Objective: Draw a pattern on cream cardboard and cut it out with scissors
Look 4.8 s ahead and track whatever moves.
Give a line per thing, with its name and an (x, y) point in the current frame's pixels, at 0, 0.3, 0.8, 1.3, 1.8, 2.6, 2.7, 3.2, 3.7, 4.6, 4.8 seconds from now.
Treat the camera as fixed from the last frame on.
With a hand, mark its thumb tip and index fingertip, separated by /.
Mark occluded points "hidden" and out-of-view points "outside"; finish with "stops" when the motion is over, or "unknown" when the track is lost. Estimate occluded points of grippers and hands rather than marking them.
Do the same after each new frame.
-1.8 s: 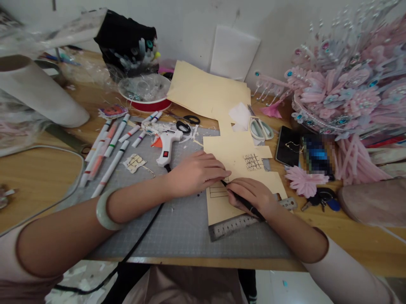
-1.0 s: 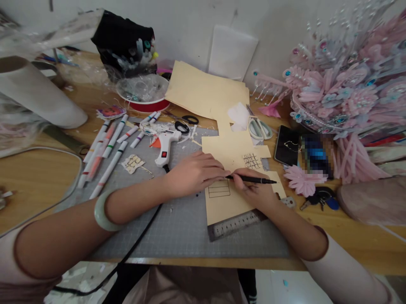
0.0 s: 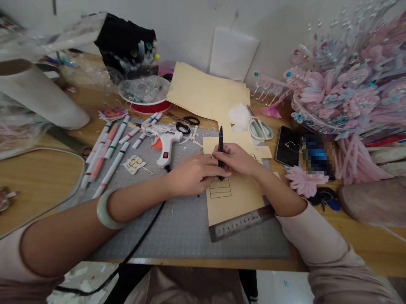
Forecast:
black marker pen: (221, 152) (220, 152) (219, 152) (218, 151) (219, 152) (261, 169) (260, 172) (257, 175) (258, 175) (255, 194) (253, 194)
left hand: (215, 172)/(228, 177) (214, 173)/(228, 177) (215, 173)/(229, 177) (216, 172)/(230, 177) (215, 173)/(229, 177) (224, 176)/(223, 170) (222, 173)/(221, 170) (224, 174)/(228, 172) (228, 176)/(231, 174) stops
right hand: (212, 154)/(214, 161) (212, 154)/(215, 162) (212, 155)/(214, 162) (212, 155)/(214, 162) (213, 154)/(215, 161) (251, 162)/(253, 172) (253, 169)/(253, 177) (247, 172)/(247, 182) (245, 174)/(244, 183) (239, 190)/(234, 186) (237, 191)/(232, 187)

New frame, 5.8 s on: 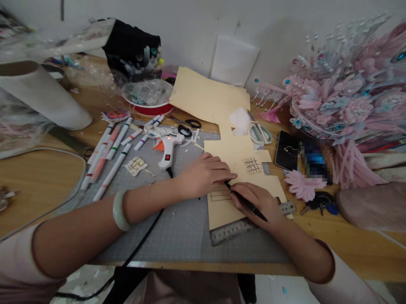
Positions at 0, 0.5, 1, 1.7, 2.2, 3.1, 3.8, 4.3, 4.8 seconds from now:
black marker pen: (247, 203) (251, 199) (259, 180) (261, 180) (232, 147) (226, 150) (234, 150) stops
left hand: (228, 181)/(236, 178) (229, 180)/(236, 178) (231, 180)/(237, 178) (229, 179)/(236, 178) (231, 179)/(235, 179) (230, 178)/(236, 180) (216, 172)/(222, 173) (214, 175)/(221, 177) (216, 177)/(222, 178)
right hand: (236, 196)/(228, 192) (237, 195)/(232, 191) (244, 177)/(244, 180) (247, 176)/(245, 180) (223, 152)/(228, 161) (219, 157)/(224, 163) (227, 148)/(229, 155) stops

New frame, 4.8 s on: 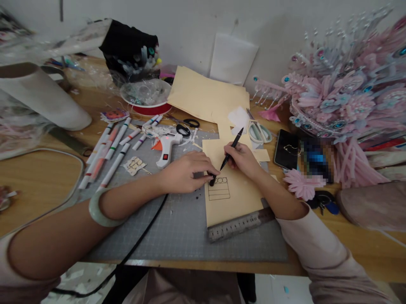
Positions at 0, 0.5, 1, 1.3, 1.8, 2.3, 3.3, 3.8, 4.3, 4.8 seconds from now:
black marker pen: (232, 149) (238, 146) (249, 205) (233, 213) (234, 213) (245, 193) (247, 189) (218, 147) (203, 147) (199, 151)
left hand: (213, 176)/(220, 177) (214, 180)/(220, 183) stops
right hand: (224, 147)/(227, 154) (230, 143)/(233, 151) (231, 202)/(223, 200) (220, 206)/(211, 198) (220, 206)/(210, 198) (229, 189)/(222, 186) (231, 185)/(226, 188) (204, 152)/(212, 158) (199, 162)/(203, 167) (202, 167)/(207, 168)

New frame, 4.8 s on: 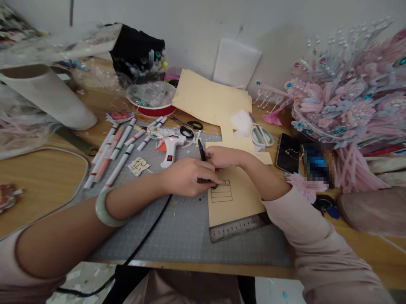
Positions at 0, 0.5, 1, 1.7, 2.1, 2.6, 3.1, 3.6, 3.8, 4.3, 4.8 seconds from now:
black marker pen: (202, 153) (202, 152) (250, 167) (260, 180) (259, 188) (253, 199) (237, 216) (244, 212) (255, 189) (251, 189) (239, 154)
right hand: (205, 169)/(210, 171) (202, 166)/(209, 169) (241, 161)/(243, 170) (249, 175)/(247, 184) (243, 184)/(243, 189) (238, 192)/(235, 194) (226, 205)/(222, 204) (231, 201)/(226, 199) (238, 185)/(235, 188) (236, 187)/(233, 192) (227, 152)/(232, 161)

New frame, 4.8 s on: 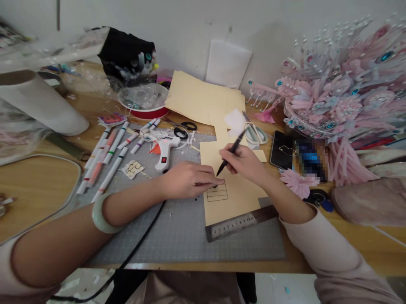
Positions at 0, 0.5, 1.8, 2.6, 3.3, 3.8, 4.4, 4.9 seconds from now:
black marker pen: (232, 152) (206, 156) (242, 156) (253, 184) (252, 183) (251, 184) (252, 185) (245, 200)
left hand: (214, 184)/(222, 185) (209, 182)/(221, 184) (216, 184)/(222, 186) (220, 182)/(225, 181) stops
right hand: (220, 151)/(226, 160) (198, 165)/(205, 169) (232, 150)/(237, 163) (242, 178)/(244, 192) (239, 179)/(242, 192) (239, 179)/(241, 192) (238, 181)/(238, 191) (230, 196)/(223, 195)

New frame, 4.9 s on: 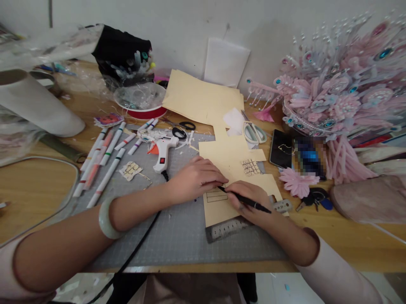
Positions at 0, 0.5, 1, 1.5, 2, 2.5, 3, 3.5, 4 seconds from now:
black marker pen: (246, 200) (239, 214) (245, 209) (251, 193) (253, 194) (227, 151) (211, 157) (211, 157) (226, 150)
left hand: (222, 183)/(226, 184) (222, 185)/(228, 185) (222, 184)/(226, 184) (222, 184)/(228, 184) (222, 184)/(227, 184) (213, 180)/(227, 184) (208, 184)/(226, 183) (207, 184)/(227, 183) (214, 183)/(227, 183)
right hand: (230, 196)/(223, 195) (225, 204)/(220, 199) (232, 200)/(224, 197) (233, 187)/(228, 192) (236, 187)/(231, 192) (216, 150)/(226, 161) (205, 164)/(213, 168) (205, 162)/(215, 165) (216, 149)/(224, 157)

